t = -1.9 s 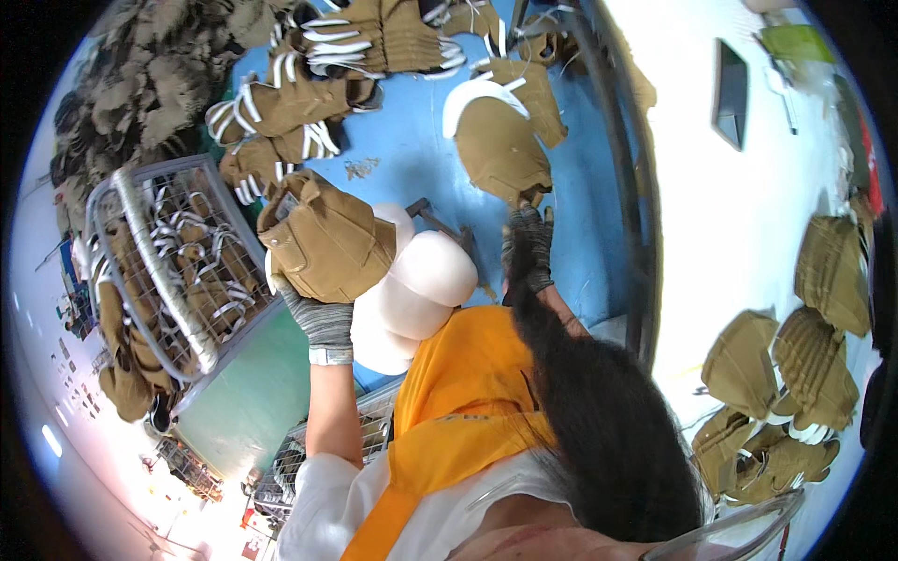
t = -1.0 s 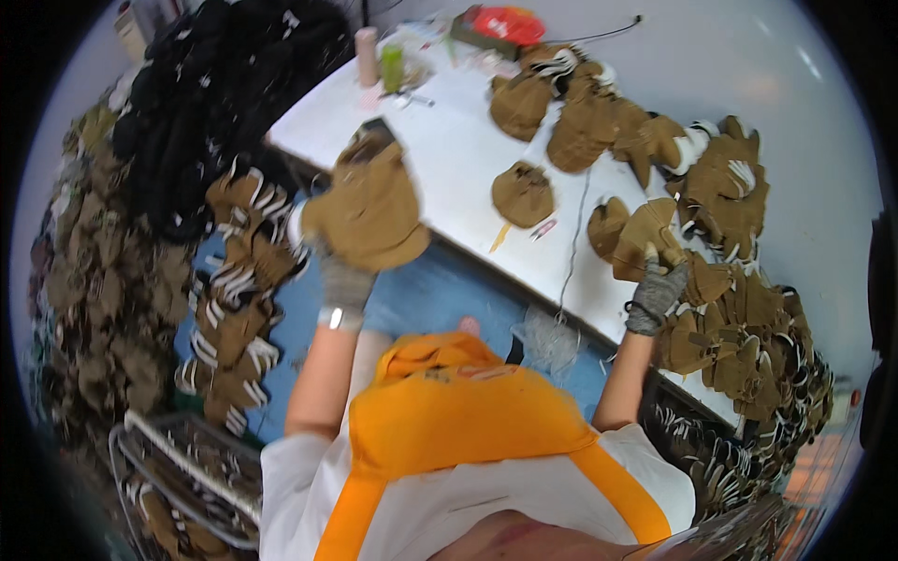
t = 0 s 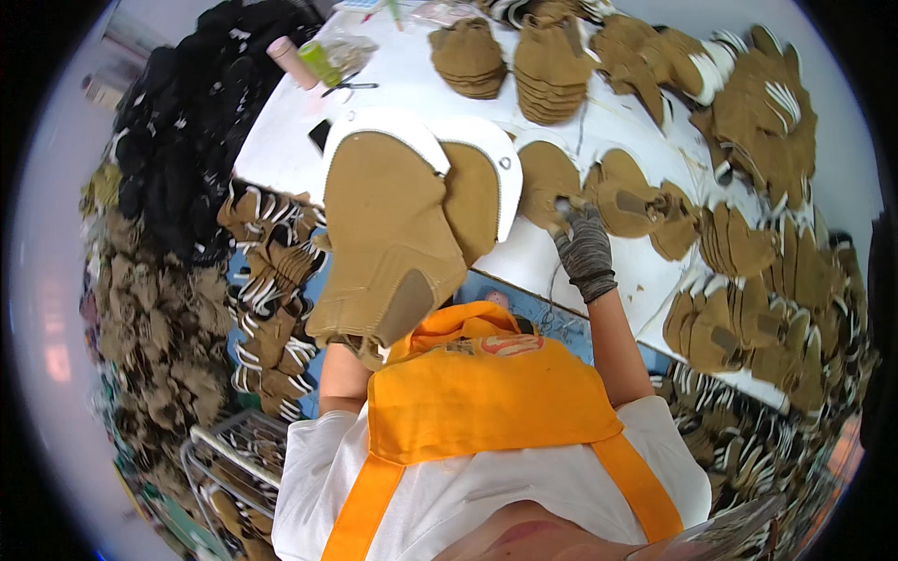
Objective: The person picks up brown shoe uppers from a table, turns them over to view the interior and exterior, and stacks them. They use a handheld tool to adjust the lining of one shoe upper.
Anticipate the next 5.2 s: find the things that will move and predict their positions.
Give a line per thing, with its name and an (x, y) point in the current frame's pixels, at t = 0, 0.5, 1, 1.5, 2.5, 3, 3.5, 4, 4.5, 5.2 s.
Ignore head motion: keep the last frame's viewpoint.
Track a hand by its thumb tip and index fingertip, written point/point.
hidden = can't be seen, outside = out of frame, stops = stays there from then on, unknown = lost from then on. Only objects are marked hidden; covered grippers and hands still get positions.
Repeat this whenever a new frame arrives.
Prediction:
brown shoe upper with white toe edge: (392, 196) (445, 175) (514, 183) (583, 188) (689, 355) (678, 351) (659, 297) (647, 253) (641, 178) (639, 159)
brown shoe upper with white toe edge: hidden hidden hidden hidden (521, 92) (506, 97) (466, 82) (448, 88) (435, 97) (447, 97)
right hand: (554, 232)/(566, 215) (507, 220)/(513, 204) (575, 217)/(560, 187) (656, 215)/(610, 180) (712, 316)/(695, 327) (698, 311)/(682, 325) (681, 276)/(664, 276) (677, 259)/(652, 232) (702, 230)/(672, 193) (697, 222)/(679, 194)

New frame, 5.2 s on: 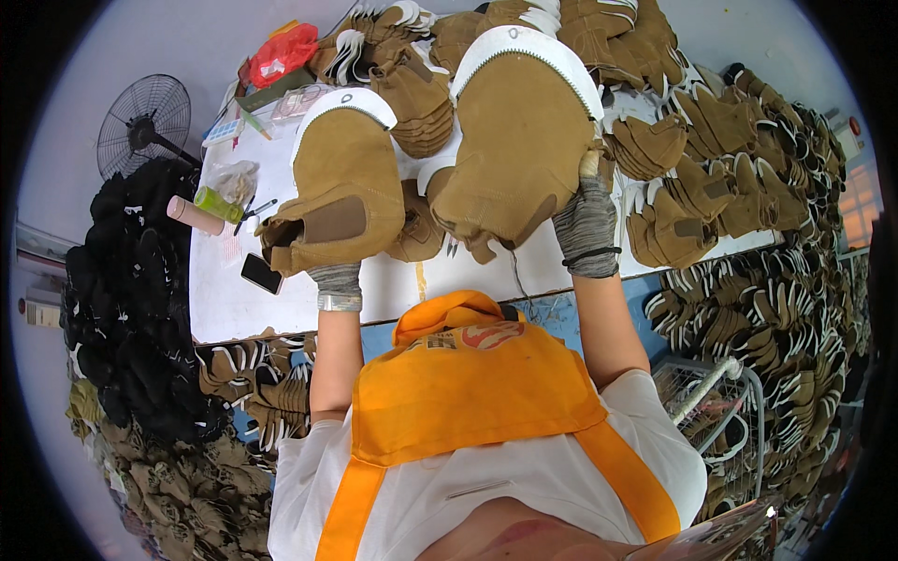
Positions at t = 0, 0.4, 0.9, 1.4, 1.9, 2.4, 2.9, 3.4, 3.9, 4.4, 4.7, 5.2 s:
brown shoe upper with white toe edge: (519, 140) (533, 142) (532, 145) (536, 119) (501, 161) (488, 184) (614, 216) (591, 218) (553, 204) (459, 159) (428, 183) (397, 202)
brown shoe upper with white toe edge: (337, 185) (342, 183) (367, 183) (392, 179) (369, 159) (376, 160) (385, 169) (366, 168) (395, 156) (367, 162) hidden hidden
left hand: (295, 231)/(311, 205) (303, 223)/(318, 193) (326, 217)/(342, 191) (344, 202)/(369, 174) (370, 205)/(394, 175) (385, 217)/(411, 185) (359, 216)/(370, 197) (381, 210)/(372, 187) (358, 216)/(377, 188) (373, 216)/(401, 188) (348, 217)/(382, 187) (338, 238)/(383, 198)
right hand: (596, 157)/(568, 145) (585, 162)/(558, 151) (579, 171)/(556, 158) (523, 186)/(523, 157) (497, 211)/(500, 164) (508, 208)/(498, 183) (593, 189)/(588, 196) (581, 191)/(563, 182) (536, 190)/(518, 175) (492, 185)/(486, 160) (483, 173)/(473, 167) (469, 183)/(452, 181)

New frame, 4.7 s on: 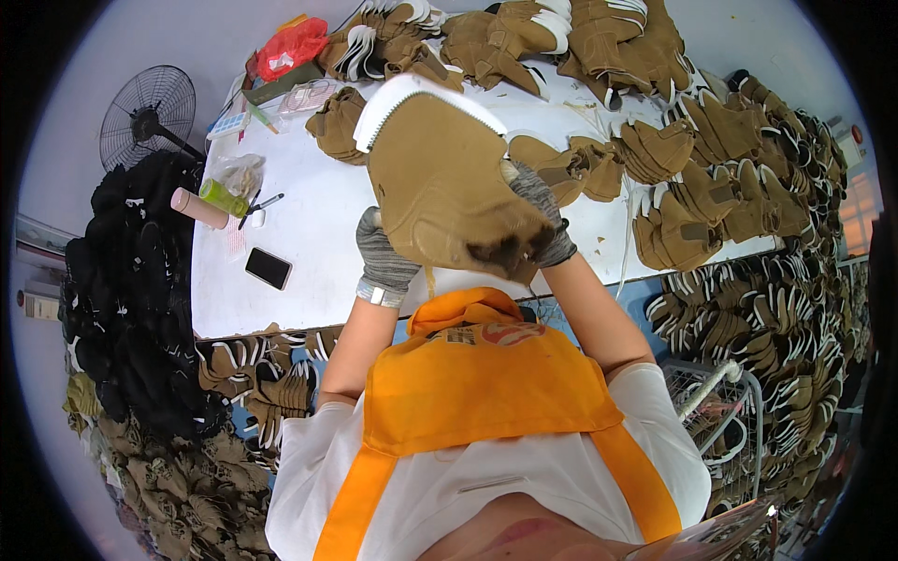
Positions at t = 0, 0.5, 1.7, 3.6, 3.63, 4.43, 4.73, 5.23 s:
brown shoe upper with white toe edge: (449, 180) (420, 197) (491, 163) (572, 153) (568, 154) (475, 172) (465, 202) (484, 203)
left hand: (367, 211)/(402, 182) (357, 232)/(402, 193) (486, 208)/(470, 167) (392, 187)/(373, 165) (392, 187)/(376, 168) (450, 220)/(435, 187) (442, 252)/(439, 220) (468, 256)/(467, 225)
right hand: (503, 172)/(492, 166) (494, 181)/(475, 179) (580, 183)/(552, 178) (647, 204)/(650, 187) (641, 200)/(643, 182) (528, 181)/(531, 165) (523, 209)/(529, 191) (542, 203)/(542, 184)

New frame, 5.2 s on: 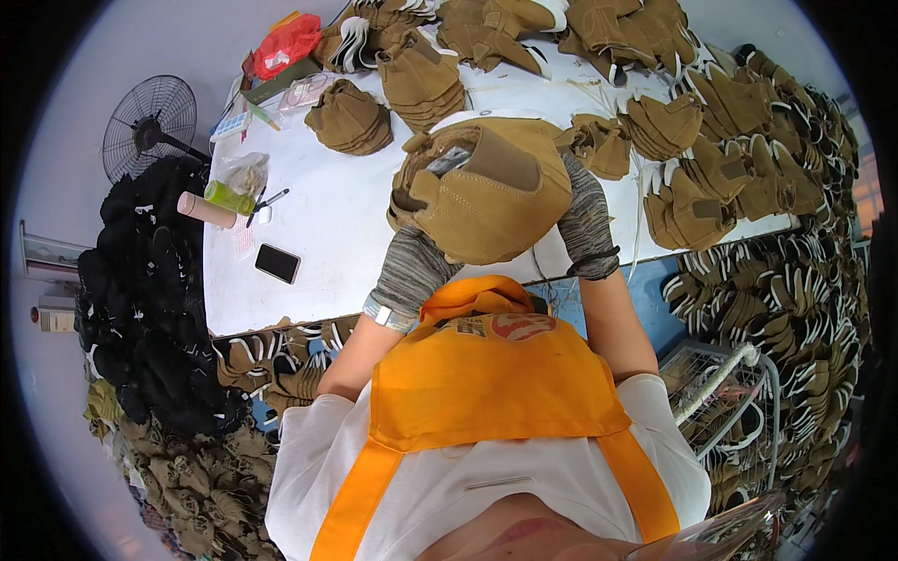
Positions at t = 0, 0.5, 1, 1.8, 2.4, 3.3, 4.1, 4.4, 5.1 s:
brown shoe upper with white toe edge: (481, 187) (489, 181) (490, 181) (455, 156) (452, 176) (546, 208) (587, 217) stops
left hand: (467, 241)/(466, 210) (441, 214)/(456, 198) (417, 197)/(435, 181) (364, 186)/(406, 161) (363, 190)/(412, 163) (495, 217)/(509, 215) (449, 247)/(441, 231) (417, 238)/(409, 215) (414, 246)/(405, 223)
right hand: (541, 183)/(541, 163) (549, 182)/(544, 162) (535, 194)/(537, 164) (510, 213)/(490, 173) (510, 215)/(507, 208) (599, 256)/(581, 238) (594, 249)/(584, 252) (568, 278)/(570, 285) (498, 213)/(500, 198)

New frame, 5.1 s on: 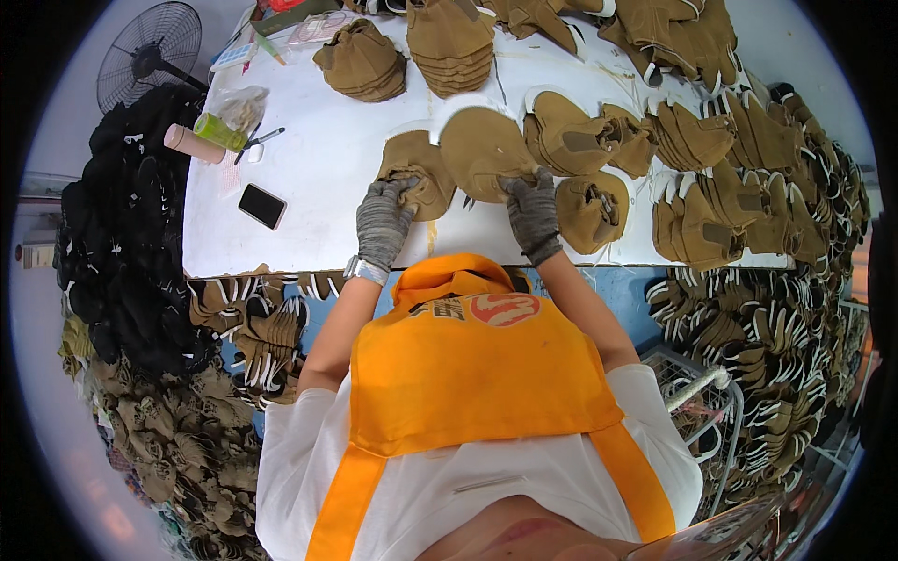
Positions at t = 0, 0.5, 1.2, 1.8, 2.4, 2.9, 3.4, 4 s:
brown shoe upper with white toe edge: (487, 153) (511, 152) (524, 200) (524, 208) (490, 109) (552, 51) (601, 74) (719, 125)
left hand: (411, 209)/(404, 184) (446, 174)/(454, 150) (494, 231)/(489, 196) (387, 182)/(380, 144) (440, 177)/(449, 156) (512, 64)/(512, 69) (530, 68)/(540, 81) (595, 156)/(607, 122)
right hand: (507, 190)/(512, 175) (520, 237)/(543, 213) (518, 250)/(535, 210) (541, 242)/(550, 222) (625, 181)/(646, 165) (635, 142)/(653, 129) (602, 138)/(635, 105) (738, 142)/(737, 152)

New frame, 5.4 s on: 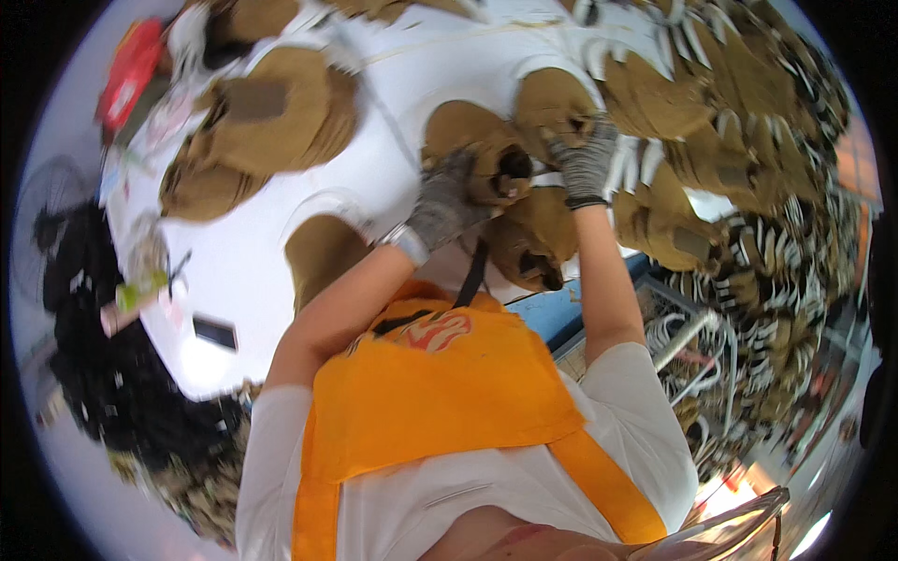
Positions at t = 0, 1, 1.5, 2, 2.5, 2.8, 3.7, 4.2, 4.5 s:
brown shoe upper with white toe edge: (557, 107) (552, 125) stops
brown shoe upper with scribbled white toe edge: (327, 252) (334, 260) (305, 270) (267, 300) (249, 310) (246, 309) (301, 319) (307, 296) (300, 307)
left hand: (496, 208)/(478, 144) (290, 287)/(299, 282) (326, 292)/(315, 263) (279, 317)/(276, 282) (236, 357)/(227, 305) (235, 367)/(231, 306) (272, 338)/(307, 301) (268, 316)/(304, 282) (262, 315)/(302, 282)
right hand: (549, 133)/(591, 111) (494, 213)/(496, 179) (344, 322)/(335, 272) (320, 319)/(302, 282) (326, 295)/(319, 270) (320, 283)/(315, 256) (315, 319)/(324, 240) (325, 302)/(342, 237) (323, 321)/(324, 249)

